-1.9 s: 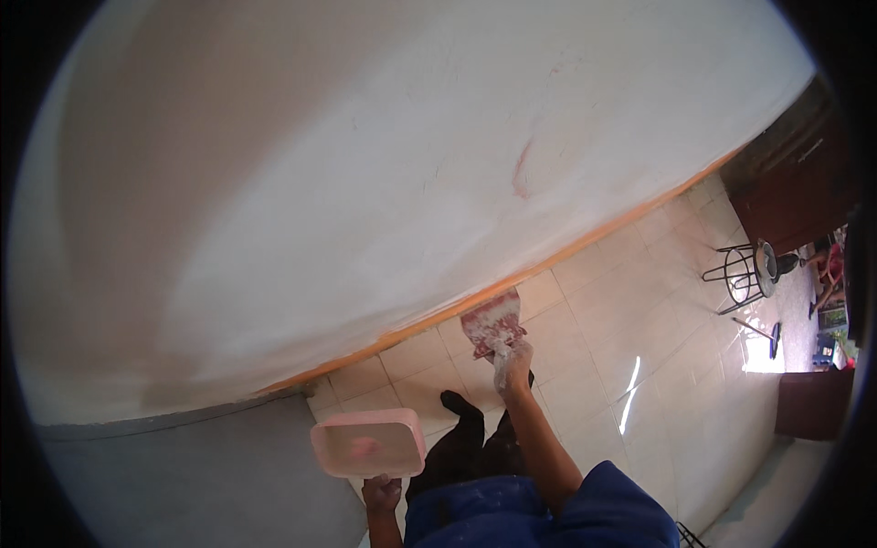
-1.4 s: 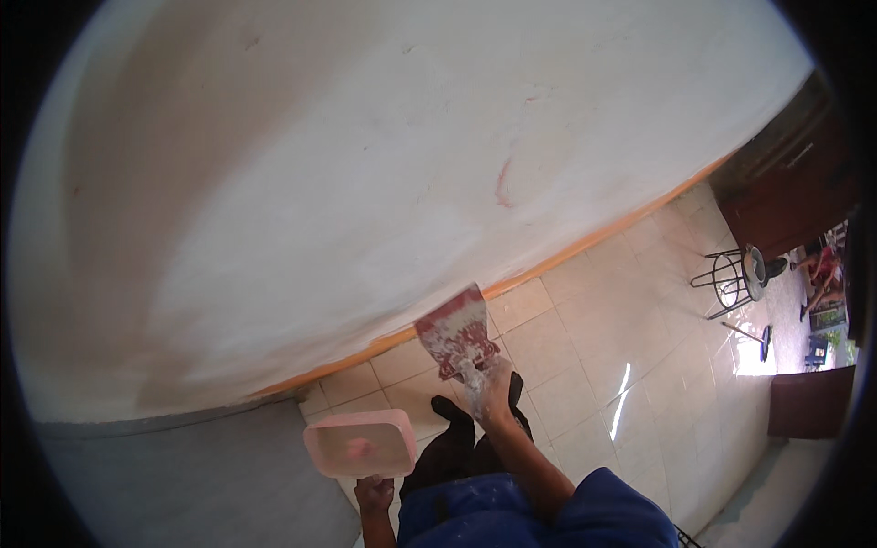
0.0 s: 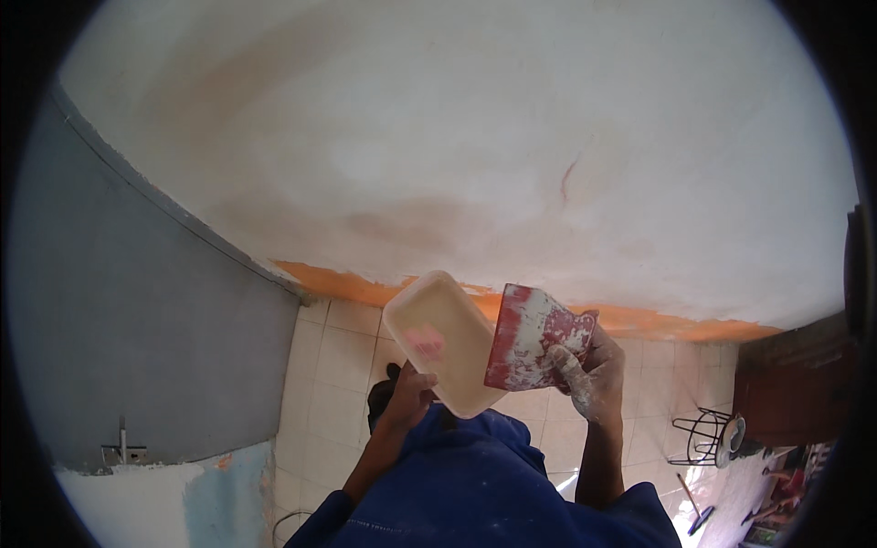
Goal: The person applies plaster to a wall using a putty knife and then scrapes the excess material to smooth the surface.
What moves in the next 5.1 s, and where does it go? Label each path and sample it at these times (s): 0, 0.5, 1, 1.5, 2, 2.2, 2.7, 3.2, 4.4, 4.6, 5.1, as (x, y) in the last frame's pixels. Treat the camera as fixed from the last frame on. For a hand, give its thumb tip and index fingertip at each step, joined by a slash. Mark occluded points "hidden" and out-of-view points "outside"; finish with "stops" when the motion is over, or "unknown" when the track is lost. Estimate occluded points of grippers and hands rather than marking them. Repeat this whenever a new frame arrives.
pink plastic plaster tub: (444, 342) (451, 348) (457, 358) (462, 359) (456, 359) (454, 358) (449, 353) (461, 341) (458, 362) (475, 338) (393, 330)
red plaster-covered putty knife: (534, 338) (481, 329) (489, 337) (470, 368) (487, 367) (481, 367) (512, 343) (543, 325) (614, 227) (538, 162) (516, 208)
left hand: (433, 378)/(438, 340) (457, 394)/(440, 349) (458, 402)/(437, 352) (466, 409)/(436, 357) (460, 406)/(434, 359) (457, 405)/(436, 358) (439, 394)/(436, 350) (439, 377)/(444, 338) (454, 388)/(465, 354) (465, 366)/(480, 349) (384, 356)/(401, 344)
right hand: (561, 341)/(559, 331) (485, 367)/(482, 335) (502, 361)/(508, 342) (487, 378)/(487, 359) (495, 383)/(499, 366) (498, 377)/(502, 362) (542, 358)/(539, 342) (565, 343)/(565, 323) (615, 314)/(636, 278) (555, 245)/(534, 200) (533, 257)/(515, 226)

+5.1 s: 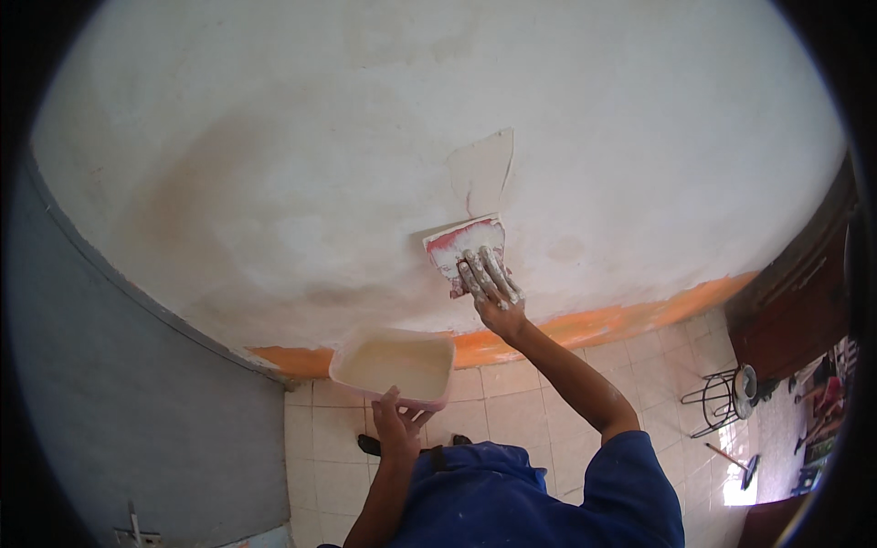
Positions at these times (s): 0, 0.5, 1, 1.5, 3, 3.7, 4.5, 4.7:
pink plastic plaster tub: (393, 370) (389, 392) (371, 397) (367, 406) (423, 393) (421, 392) (386, 414) (385, 399)
red plaster-covered putty knife: (466, 251) (497, 202) (507, 262) (473, 217) (513, 248) (532, 253) (543, 220) (554, 239)
left hand: (391, 391)/(402, 382) (381, 415)/(393, 403) (366, 420)/(380, 407) (364, 430)/(376, 416) (414, 414)/(429, 407) (407, 413)/(420, 408) (371, 437)/(390, 430) (369, 424)/(389, 417)
right hand: (489, 284)/(468, 264) (504, 243)/(491, 216) (517, 288)/(507, 268) (476, 260)/(464, 230) (527, 282)/(530, 264) (544, 292)/(549, 266) (538, 251)/(536, 248) (551, 272)/(550, 264)

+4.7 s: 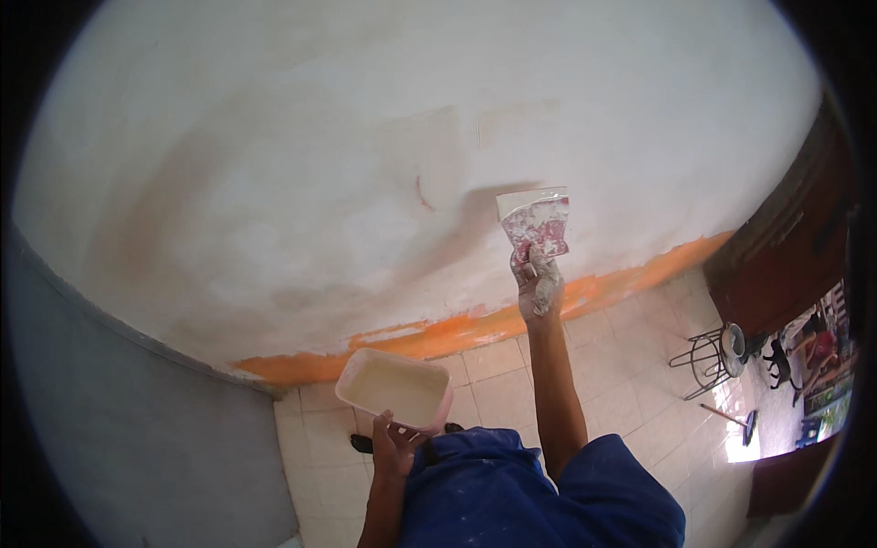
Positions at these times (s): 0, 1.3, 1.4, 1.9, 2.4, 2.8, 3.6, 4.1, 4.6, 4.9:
pink plastic plaster tub: (395, 389) (414, 423) (412, 425) (407, 417) (387, 411) (403, 368) (410, 337) (397, 322) (388, 294) (394, 270)
red plaster-covered putty knife: (534, 221) (491, 193) (491, 196) (495, 191) (489, 187) (491, 202) (462, 184) (455, 147) (455, 180) (471, 144)
left hand: (383, 414)/(399, 406) (405, 448)/(418, 436) (406, 449)/(418, 437) (400, 441)/(415, 429) (380, 436)/(395, 424) (394, 393)/(407, 382) (404, 363)/(417, 354) (389, 347)/(402, 340) (374, 312)/(388, 304) (382, 283)/(395, 280)
right hand: (534, 252)/(533, 244) (508, 238)/(516, 214) (505, 241)/(520, 215) (503, 230)/(555, 210) (494, 218)/(503, 215) (491, 216)/(495, 220) (462, 202)/(466, 205) (466, 174)/(470, 176) (464, 193)/(470, 197) (477, 156)/(481, 157)

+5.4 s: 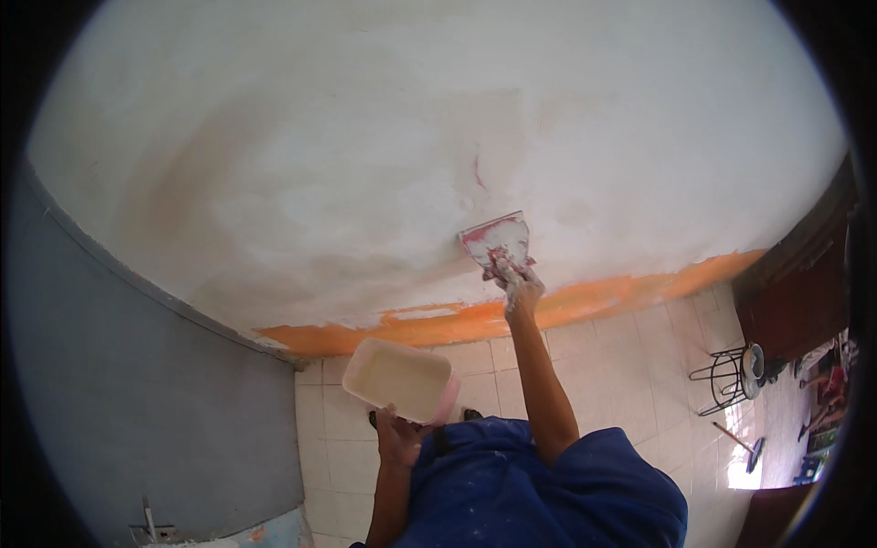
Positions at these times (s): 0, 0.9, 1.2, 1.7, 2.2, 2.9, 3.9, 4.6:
pink plastic plaster tub: (400, 381) (400, 383) (406, 395) (411, 398) (410, 404) (417, 404) (419, 409) (417, 347)
red plaster-covered putty knife: (497, 244) (513, 267) (518, 237) (521, 262) (528, 295) (537, 291) (550, 248) (546, 259)
left hand: (391, 407)/(405, 390) (391, 412)/(405, 397) (398, 420)/(411, 402) (398, 418)/(413, 402) (399, 429)/(415, 411) (406, 429)/(418, 411) (411, 433)/(420, 413) (405, 366)/(421, 354)
right hand: (505, 261)/(508, 261) (519, 288)/(519, 282) (525, 257)/(525, 251) (524, 280)/(521, 270) (526, 307)/(527, 301) (536, 301)/(535, 295) (550, 275)/(551, 267) (549, 270)/(548, 266)

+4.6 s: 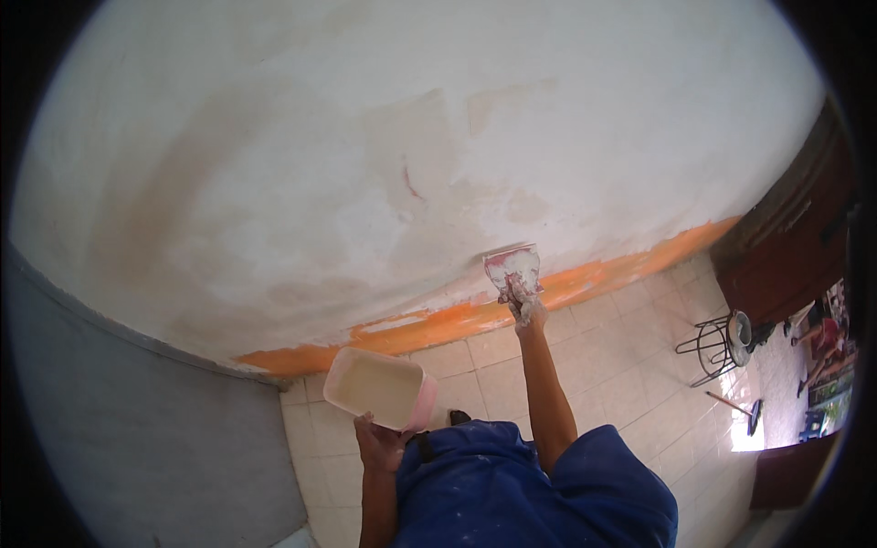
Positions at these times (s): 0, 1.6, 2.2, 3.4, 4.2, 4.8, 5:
pink plastic plaster tub: (380, 389) (382, 417) (388, 415) (401, 420) (392, 436) (384, 445) (375, 446)
red plaster-covered putty knife: (513, 270) (515, 301) (521, 299) (492, 144) (447, 240) (425, 263) (444, 341)
left hand: (368, 413)/(386, 395) (380, 439)/(391, 421) (381, 441)/(394, 418) (393, 447)/(405, 424) (408, 470)/(395, 439) (381, 472)/(392, 442) (371, 476)/(384, 447)
right hand: (517, 281)/(515, 276) (520, 310)/(519, 297) (523, 307)/(519, 295) (520, 190)/(513, 176) (457, 265)/(458, 250) (442, 290)/(444, 282) (461, 346)/(457, 339)

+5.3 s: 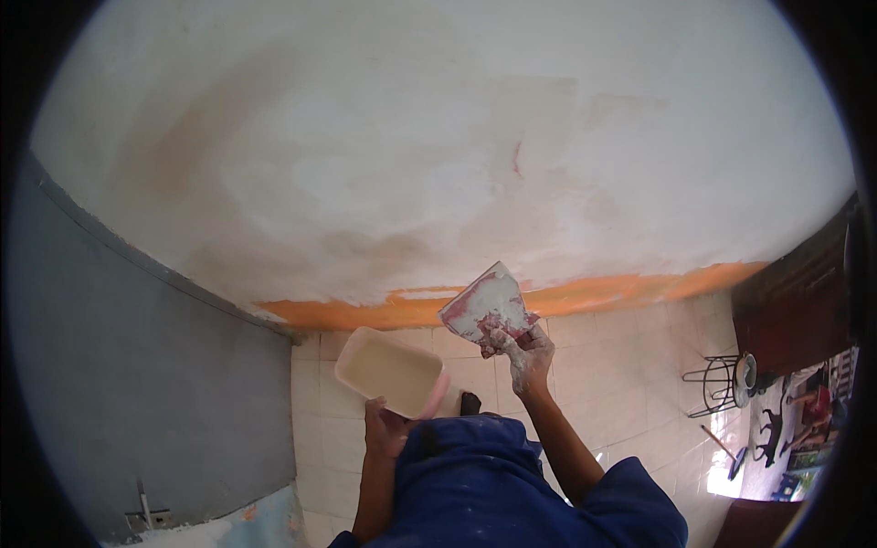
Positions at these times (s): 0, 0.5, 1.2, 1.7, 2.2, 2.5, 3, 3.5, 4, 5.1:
pink plastic plaster tub: (392, 373) (379, 400) (409, 434) (373, 436) (344, 426) (342, 398) (310, 388) (307, 410) (304, 419) (281, 475)
red plaster-covered putty knife: (488, 310) (479, 342) (404, 444) (366, 445) (355, 433) (358, 397) (321, 367) (305, 371) (290, 378) hidden
left hand: (383, 396)/(402, 375) (362, 441)/(372, 408) (407, 493)/(386, 426) (363, 478)/(353, 422) (330, 461)/(326, 412) (325, 435)/(324, 395) (292, 416)/(306, 392) (282, 435)/(303, 408) (289, 450)/(299, 416) (247, 485)/(302, 469)
right hand: (500, 330)/(503, 320) (528, 361)/(510, 349) (427, 462)/(434, 434) (394, 446)/(391, 426) (384, 421)/(380, 411) (381, 402)/(387, 382) (355, 386)/(345, 366) (334, 380)/(325, 362) (318, 385)/(314, 369) unknown

